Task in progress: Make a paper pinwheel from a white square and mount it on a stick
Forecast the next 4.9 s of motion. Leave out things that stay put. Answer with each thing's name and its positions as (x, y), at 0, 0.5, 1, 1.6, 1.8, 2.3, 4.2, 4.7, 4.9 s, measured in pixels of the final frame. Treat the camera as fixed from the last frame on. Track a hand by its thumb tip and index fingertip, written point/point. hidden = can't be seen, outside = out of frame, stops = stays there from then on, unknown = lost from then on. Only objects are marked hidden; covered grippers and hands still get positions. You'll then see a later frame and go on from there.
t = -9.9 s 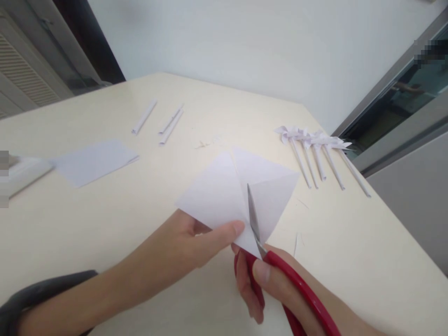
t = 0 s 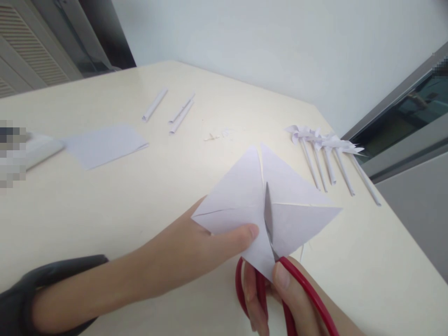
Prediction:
red-handled scissors: hidden hidden hidden (273, 251) (275, 251) (274, 252) (284, 224) (260, 214) (252, 210)
white paper square with diagonal slits: (265, 207) (264, 208) (266, 204) (263, 200) (264, 200) (265, 198) hidden (274, 241) (272, 255)
left hand: (255, 224)/(221, 256) (257, 225)/(219, 258) (252, 211)/(217, 243) (245, 189)/(220, 216) (249, 196)/(219, 220) (246, 203)/(222, 223) unknown

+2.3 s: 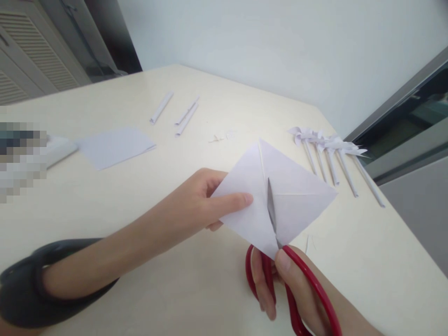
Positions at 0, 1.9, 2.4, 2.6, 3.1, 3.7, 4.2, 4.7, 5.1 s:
red-handled scissors: (279, 248) (287, 223) (263, 212) (255, 208) (270, 213) stops
white paper square with diagonal slits: (270, 196) hidden (278, 238) (276, 252) (272, 268) (262, 285) (259, 288) (261, 291) (262, 296)
right hand: (266, 247)/(266, 296) (282, 236)/(293, 243) (293, 228)/(286, 226) (292, 223)/(280, 221) (289, 217)/(286, 221) (273, 234)/(272, 234) (278, 237)/(273, 236) (282, 244)/(272, 244) (285, 243)/(275, 249)

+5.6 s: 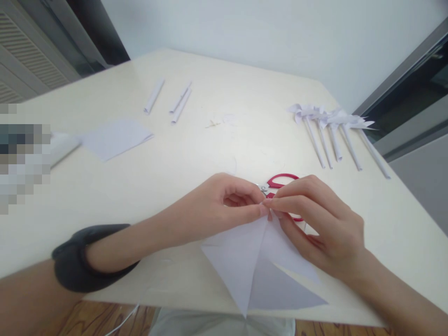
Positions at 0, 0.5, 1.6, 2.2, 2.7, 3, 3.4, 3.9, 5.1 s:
white paper square with diagonal slits: (260, 256) (258, 257) (250, 254) (246, 250) (246, 251) (247, 251) (246, 249) (244, 249) (245, 254)
left hand: (271, 208)/(272, 225) (266, 210)/(265, 226) (261, 211)/(264, 225) (261, 209)/(265, 223) (263, 212)/(262, 227) (264, 210)/(263, 227) (262, 209)/(265, 225) (263, 209)/(266, 223) (265, 216)/(265, 226)
right hand: (283, 213)/(270, 214) (279, 207)/(269, 208) (268, 210)/(270, 214) (274, 206)/(273, 211) (270, 210)/(272, 214) (271, 210)/(272, 214) (272, 207)/(274, 214) (271, 208)/(272, 215) (272, 216)/(279, 228)

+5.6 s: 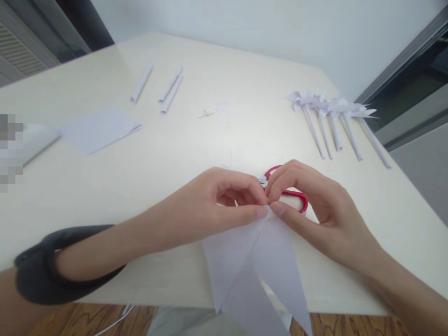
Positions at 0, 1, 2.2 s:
white paper square with diagonal slits: (251, 257) (239, 265) (239, 252)
left hand: (268, 211)/(269, 222) (269, 219)/(269, 225) (262, 201)/(267, 211)
right hand: (275, 206)/(275, 210) (280, 213)/(273, 223) (276, 205)/(273, 205)

